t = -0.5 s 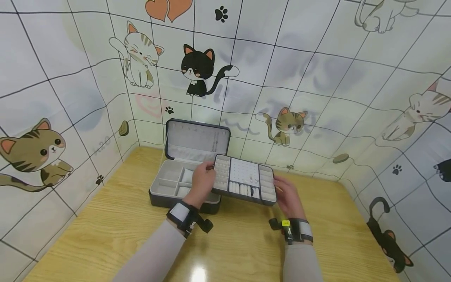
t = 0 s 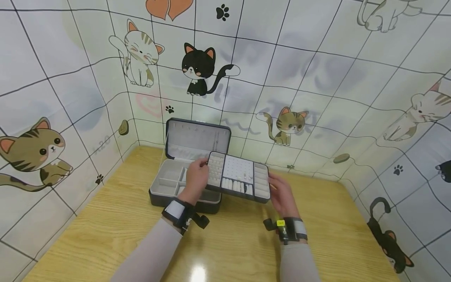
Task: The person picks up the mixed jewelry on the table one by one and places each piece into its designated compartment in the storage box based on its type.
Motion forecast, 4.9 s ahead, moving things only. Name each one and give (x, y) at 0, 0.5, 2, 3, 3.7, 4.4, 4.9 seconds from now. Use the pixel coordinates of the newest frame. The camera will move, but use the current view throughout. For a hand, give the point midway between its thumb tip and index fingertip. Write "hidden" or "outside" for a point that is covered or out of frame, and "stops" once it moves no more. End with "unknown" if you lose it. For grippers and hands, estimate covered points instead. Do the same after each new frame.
gray compartmented jewelry tray: (237, 177) (231, 175) (213, 169) (202, 172) (195, 174) stops
left hand: (208, 162) (202, 159) (183, 154) (174, 155) (169, 156) (167, 158) (167, 160)
right hand: (270, 175) (264, 173) (248, 172) (236, 175) (229, 179) (226, 180) (225, 180)

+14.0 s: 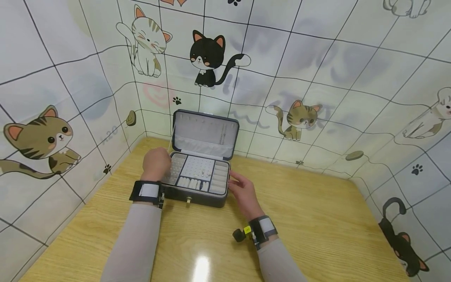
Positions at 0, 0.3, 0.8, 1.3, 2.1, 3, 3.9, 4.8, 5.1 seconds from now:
navy jewelry box with hinged lid: (199, 158) (199, 158) (199, 158) (199, 158) (199, 158) (199, 160) (197, 165) (195, 173) (194, 174)
left hand: (169, 163) (170, 165) (168, 166) (170, 163) (173, 141) (174, 140) (175, 142) (175, 154) (175, 158)
right hand: (232, 178) (232, 178) (234, 177) (242, 166) (239, 159) (238, 157) (236, 157) (233, 162) (232, 163)

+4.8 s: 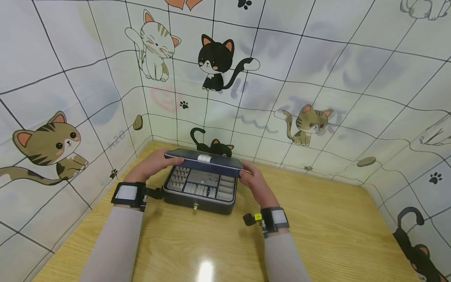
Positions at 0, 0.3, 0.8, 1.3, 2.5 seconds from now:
left hand: (182, 159) (182, 163) (181, 168) (181, 176) (181, 180)
right hand: (241, 167) (240, 168) (239, 173) (238, 177) (238, 183)

